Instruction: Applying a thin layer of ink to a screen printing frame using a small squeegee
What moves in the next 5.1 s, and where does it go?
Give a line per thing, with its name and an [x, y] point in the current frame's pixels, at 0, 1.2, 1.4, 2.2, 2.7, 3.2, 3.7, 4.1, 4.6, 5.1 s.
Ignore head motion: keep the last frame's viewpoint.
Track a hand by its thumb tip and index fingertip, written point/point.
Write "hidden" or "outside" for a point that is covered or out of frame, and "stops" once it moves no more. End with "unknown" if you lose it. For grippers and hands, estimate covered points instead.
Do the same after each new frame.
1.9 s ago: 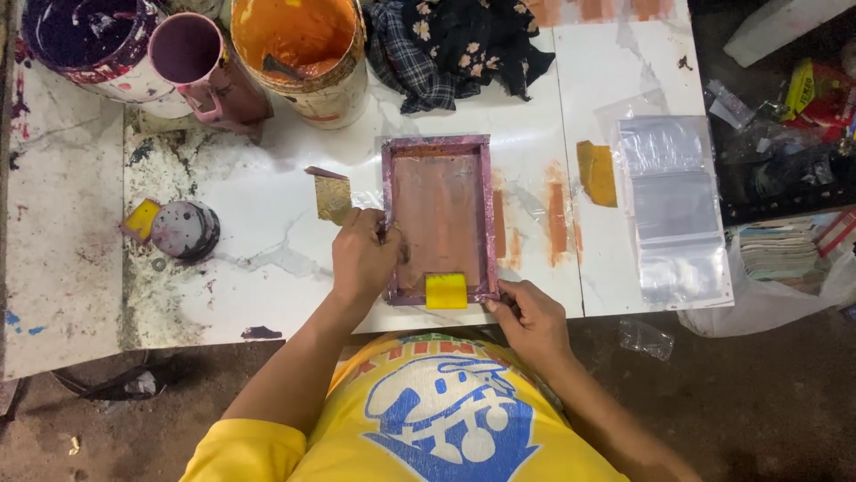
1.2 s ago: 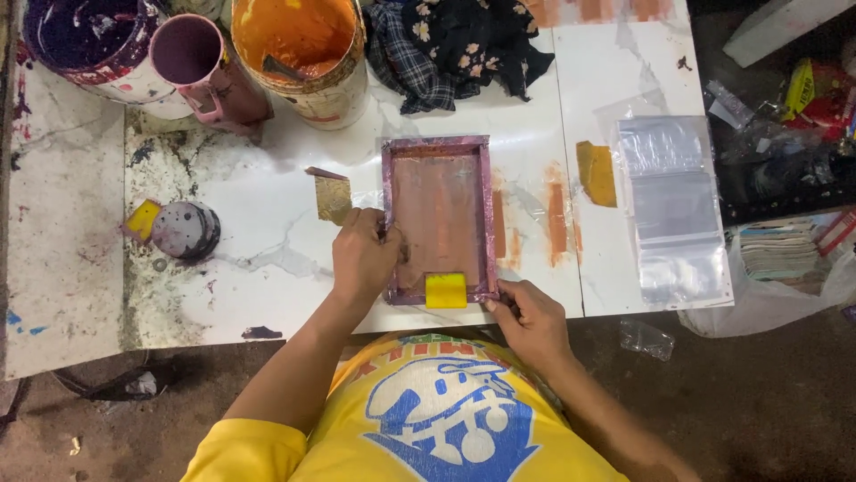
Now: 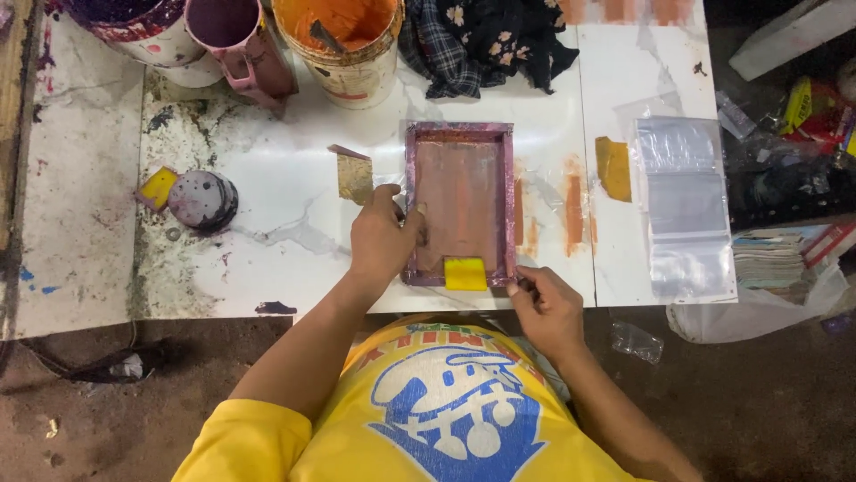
small yellow squeegee: [465, 273] [457, 253] [462, 249] [456, 143] [458, 188] [455, 144] [457, 156] [471, 137] [465, 157] [422, 161]
left hand: [422, 213]/[400, 193] [444, 285]/[418, 218] [444, 288]/[419, 220] [443, 288]/[419, 221] [447, 288]/[418, 220] [446, 288]/[417, 220] [446, 287]/[417, 222] [446, 286]/[417, 220] [444, 287]/[417, 220] [443, 287]/[406, 203]
right hand: [513, 287]/[515, 275] [463, 258]/[465, 255] [470, 253]/[471, 249] [464, 145]/[468, 142] [466, 190]/[471, 192] [463, 146]/[470, 149] [466, 158]/[465, 157] [475, 145]/[481, 140] [470, 167]/[472, 159] [428, 160]/[429, 163]

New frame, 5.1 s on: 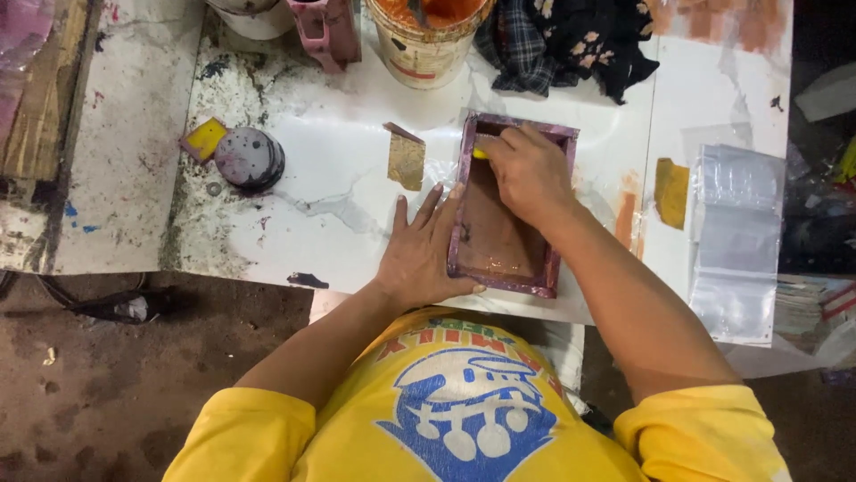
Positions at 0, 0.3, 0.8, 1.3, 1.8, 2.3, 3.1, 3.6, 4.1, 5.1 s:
small yellow squeegee: [481, 153] [472, 212] [490, 272] [518, 235] [550, 138] [534, 137] [526, 158] [542, 142] [528, 155] [525, 149]
left hand: [484, 285]/[460, 193] [481, 288]/[459, 190] [481, 288]/[460, 192] [479, 286]/[461, 194] [480, 288]/[466, 212] [481, 286]/[466, 213] [481, 286]/[466, 212] [480, 285]/[467, 210] [485, 282]/[467, 208] [485, 281]/[470, 199]
right hand: [489, 152]/[488, 156] [483, 219]/[482, 220] [499, 275]/[500, 271] [530, 239]/[524, 239] [546, 147]/[554, 148] [534, 146]/[541, 144] [525, 169]/[533, 164] [542, 150]/[548, 147] [536, 163]/[537, 158] [537, 153]/[540, 158]

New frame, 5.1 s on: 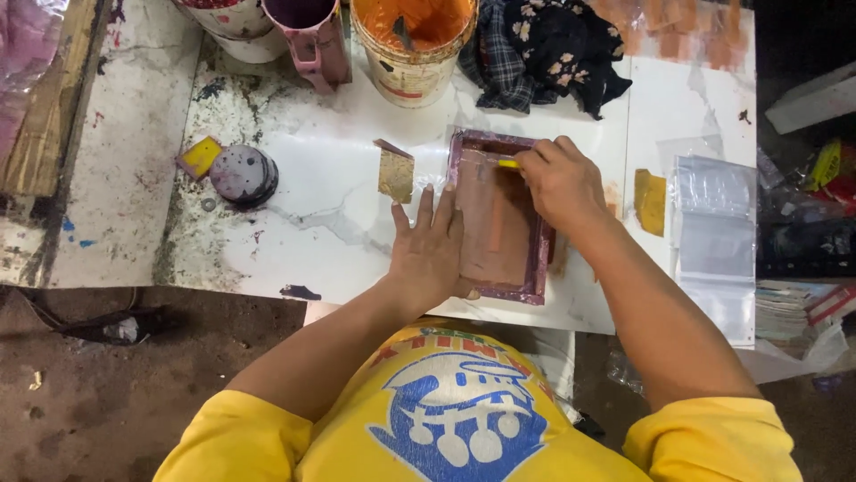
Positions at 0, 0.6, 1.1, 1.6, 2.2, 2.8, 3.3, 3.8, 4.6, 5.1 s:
small yellow squeegee: [510, 163] [494, 242] [497, 161] [486, 269] [508, 161] [499, 149] [483, 257] [508, 152] [505, 184] [498, 166]
right hand: [521, 167]/[524, 172] [510, 250]/[510, 249] [505, 164]/[505, 163] [499, 279]/[503, 278] [511, 171]/[514, 162] [511, 150]/[509, 150] [494, 262]/[503, 268] [515, 158]/[517, 151] [518, 192]/[516, 186] [506, 170]/[511, 175]

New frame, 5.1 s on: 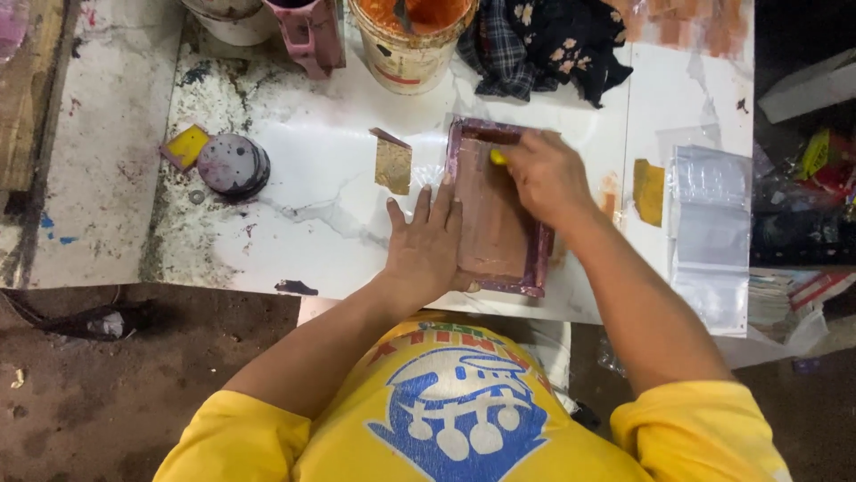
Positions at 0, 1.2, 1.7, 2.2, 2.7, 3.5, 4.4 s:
small yellow squeegee: [499, 157] [476, 205] [499, 231] [514, 138] [510, 140] [495, 258] [483, 267]
right hand: [506, 161]/[512, 166] [485, 209]/[486, 210] [511, 237]/[510, 232] [514, 147]/[518, 144] [523, 143]/[520, 145] [508, 263]/[511, 265] [493, 271]/[499, 272]

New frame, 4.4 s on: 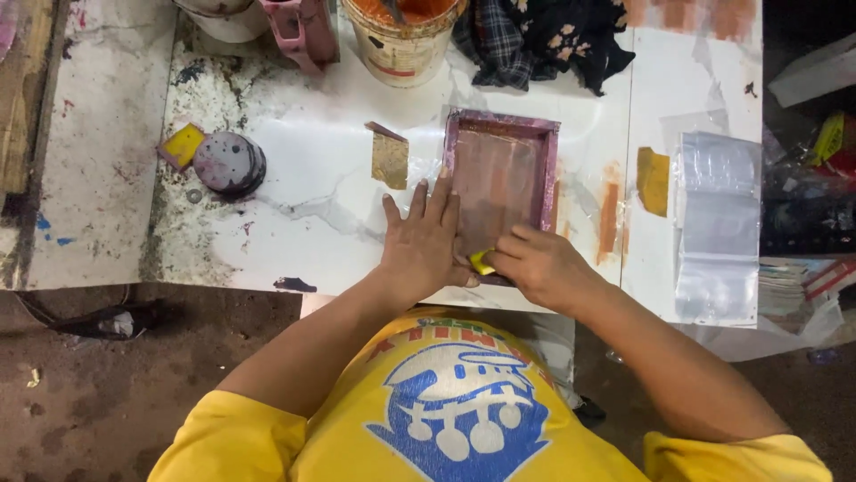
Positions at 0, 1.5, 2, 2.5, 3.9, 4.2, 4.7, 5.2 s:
small yellow squeegee: [481, 261] [507, 144] [507, 134] [498, 144] [513, 153] [504, 146] [499, 117] [494, 135]
right hand: [492, 265]/[498, 267] [511, 153]/[513, 151] [514, 139]/[521, 140] [508, 150]/[509, 152] [515, 166]/[522, 156] [506, 158]/[510, 149] [508, 122]/[505, 119] [503, 139]/[502, 140]

